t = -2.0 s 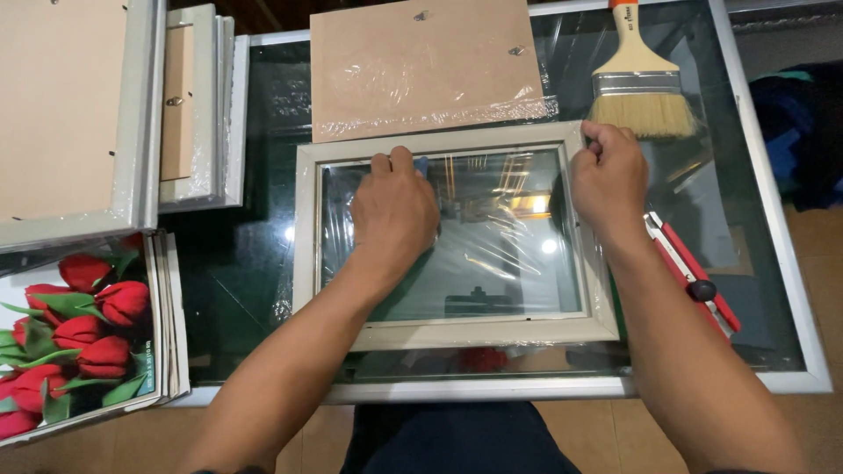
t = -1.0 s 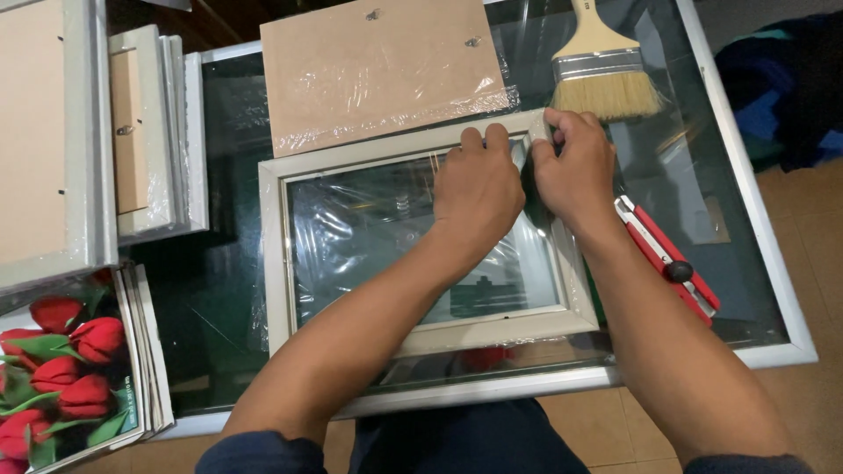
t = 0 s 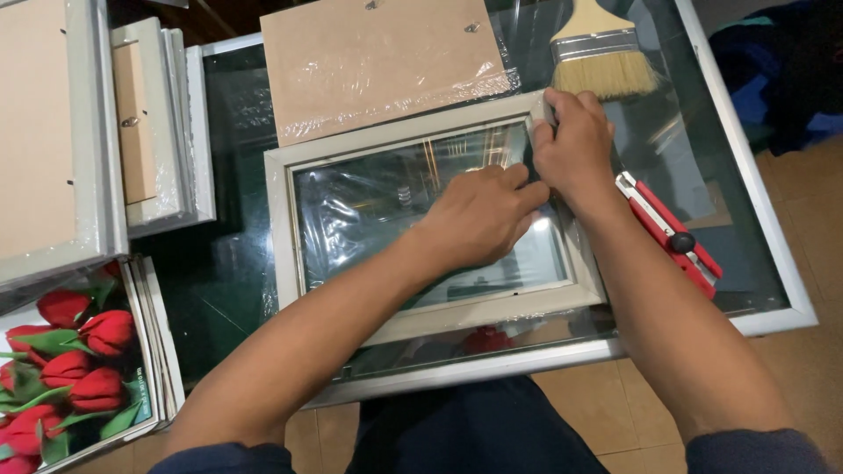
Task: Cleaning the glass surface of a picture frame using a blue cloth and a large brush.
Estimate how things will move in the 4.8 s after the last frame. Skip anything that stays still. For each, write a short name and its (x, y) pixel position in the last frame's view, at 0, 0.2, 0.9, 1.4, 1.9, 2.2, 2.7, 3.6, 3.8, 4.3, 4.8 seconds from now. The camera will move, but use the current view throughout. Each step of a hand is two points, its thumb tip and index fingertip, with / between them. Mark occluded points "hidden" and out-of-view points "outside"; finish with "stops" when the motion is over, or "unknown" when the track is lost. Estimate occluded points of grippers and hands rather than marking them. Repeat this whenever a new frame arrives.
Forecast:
blue cloth: (542, 205) (549, 231) (527, 277) (436, 284) (341, 275) (344, 265) (463, 267) (350, 246) (530, 195) (300, 255) (404, 205)
cream picture frame with glass: (429, 222) (430, 223) (429, 226) (436, 221) (443, 212) (418, 220) stops
left hand: (533, 212)/(534, 199) (539, 237)/(540, 222) (523, 262)/(534, 279) (423, 274)/(441, 287) (313, 277)/(347, 275) (310, 239)/(326, 204) (343, 304)/(267, 220) (351, 358)/(258, 264) stops
right hand: (539, 122)/(549, 95) (539, 120)/(547, 92) (533, 122)/(545, 93) (531, 121)/(543, 93) (531, 119)/(545, 89) (350, 275)/(328, 217) (454, 260)/(461, 241) (333, 229)/(342, 209) (515, 184)/(549, 154) (284, 247)/(303, 235) (394, 201)/(410, 184)

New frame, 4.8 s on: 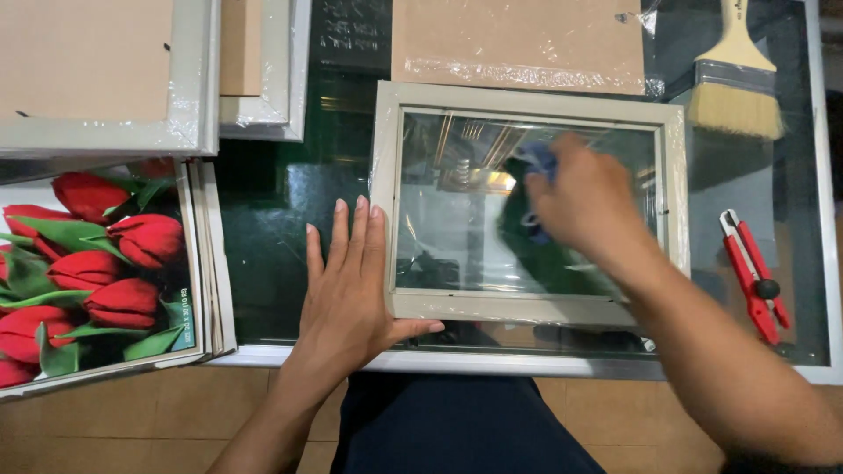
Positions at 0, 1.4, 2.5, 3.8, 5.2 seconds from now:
blue cloth: (537, 184) (658, 172) (430, 181) (483, 256) (579, 180)
right hand: (534, 178)/(545, 165) (660, 157)/(676, 146) (454, 185)/(421, 157) (508, 263)/(470, 242) (603, 184)/(578, 153)

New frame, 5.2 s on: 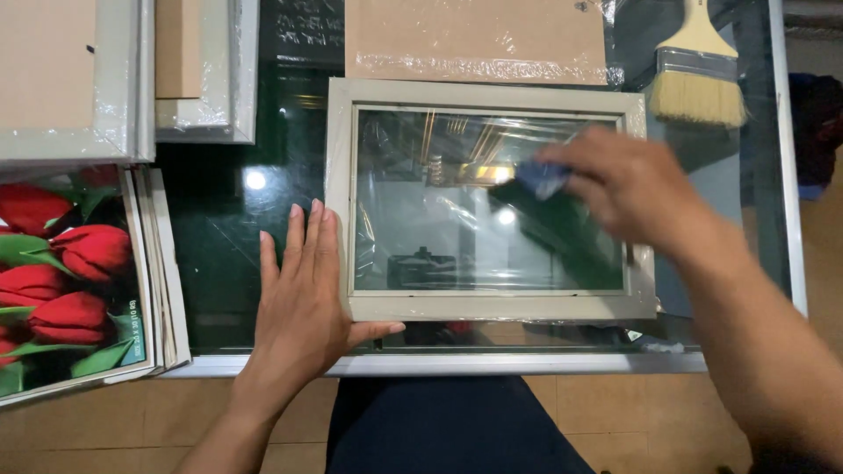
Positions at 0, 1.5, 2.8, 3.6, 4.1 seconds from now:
blue cloth: (541, 178) (445, 217) (537, 154) (370, 125) (368, 275)
right hand: (565, 181)/(539, 150) (438, 184)/(431, 178) (533, 128)/(529, 116) (381, 141)/(381, 123) (391, 286)/(371, 264)

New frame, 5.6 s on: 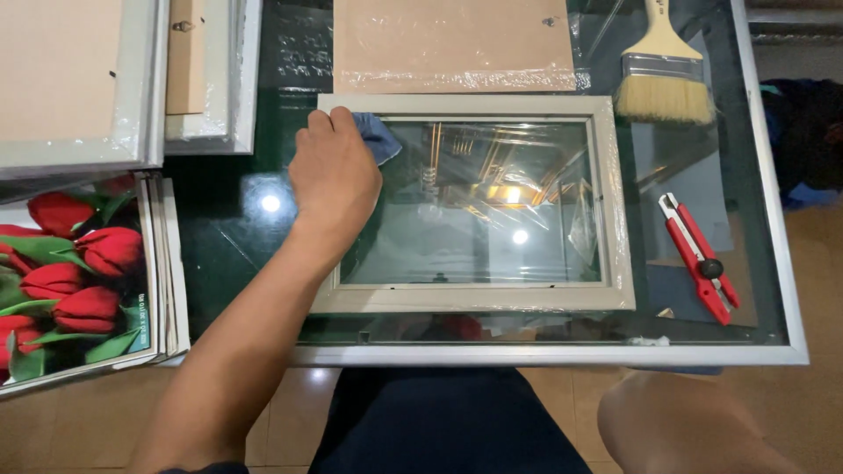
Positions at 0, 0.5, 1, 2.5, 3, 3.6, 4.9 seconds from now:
blue cloth: (377, 137) (465, 138) (466, 152) (388, 140) (456, 133) (530, 138) (577, 192)
cream picture frame with glass: (472, 201) (472, 201) (472, 201) (463, 211) (467, 212) (467, 216) (463, 221)
left hand: (350, 150)/(343, 135) (438, 137)/(435, 128) (433, 142)/(434, 118) (383, 146)/(360, 149) (454, 140)/(436, 134) (525, 151)/(513, 145) (571, 200)/(573, 173)

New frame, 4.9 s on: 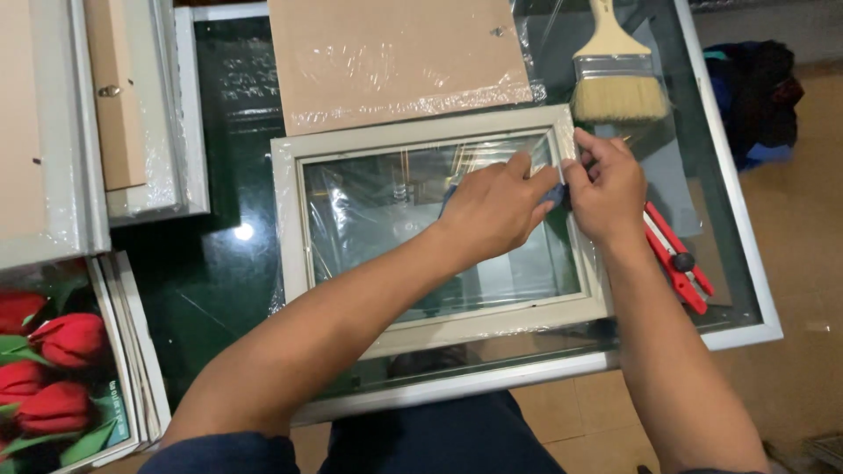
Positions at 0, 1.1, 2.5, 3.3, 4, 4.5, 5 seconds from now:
blue cloth: (553, 195) (371, 297) (478, 299) (322, 226) (429, 167) (309, 185) (451, 219)
left hand: (547, 203)/(546, 175) (360, 301)/(377, 289) (410, 306)/(402, 220) (294, 264)/(252, 214) (298, 262)/(279, 239) (288, 266)/(275, 236) (289, 264)/(266, 228)
right hand: (568, 161)/(578, 129) (568, 165)/(582, 131) (483, 266)/(473, 259) (338, 241)/(333, 218) (433, 193)/(444, 155) (334, 224)/(310, 197) (455, 226)/(427, 195)

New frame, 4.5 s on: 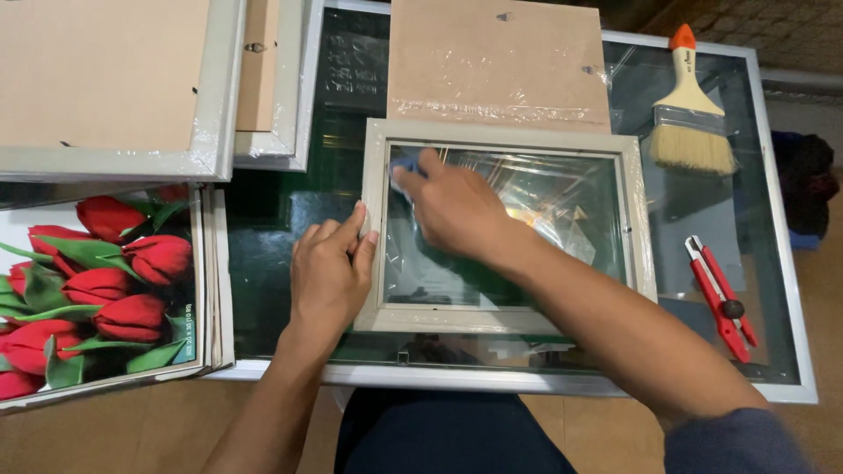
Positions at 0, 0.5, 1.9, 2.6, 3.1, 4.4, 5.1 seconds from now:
blue cloth: (404, 169) (538, 217) (417, 163) (590, 233) (472, 267) (417, 148) (548, 166)
left hand: (370, 238)/(362, 210) (372, 237)/(356, 201) (381, 241)/(363, 200) (380, 238)/(362, 195) (380, 237)/(363, 198) (412, 164)/(410, 150) (534, 181)/(534, 168)
right hand: (420, 207)/(400, 180) (541, 224)/(520, 192) (433, 198)/(420, 171) (610, 258)/(593, 238) (506, 285)/(471, 280) (624, 167)/(648, 141) (628, 171)/(638, 146)

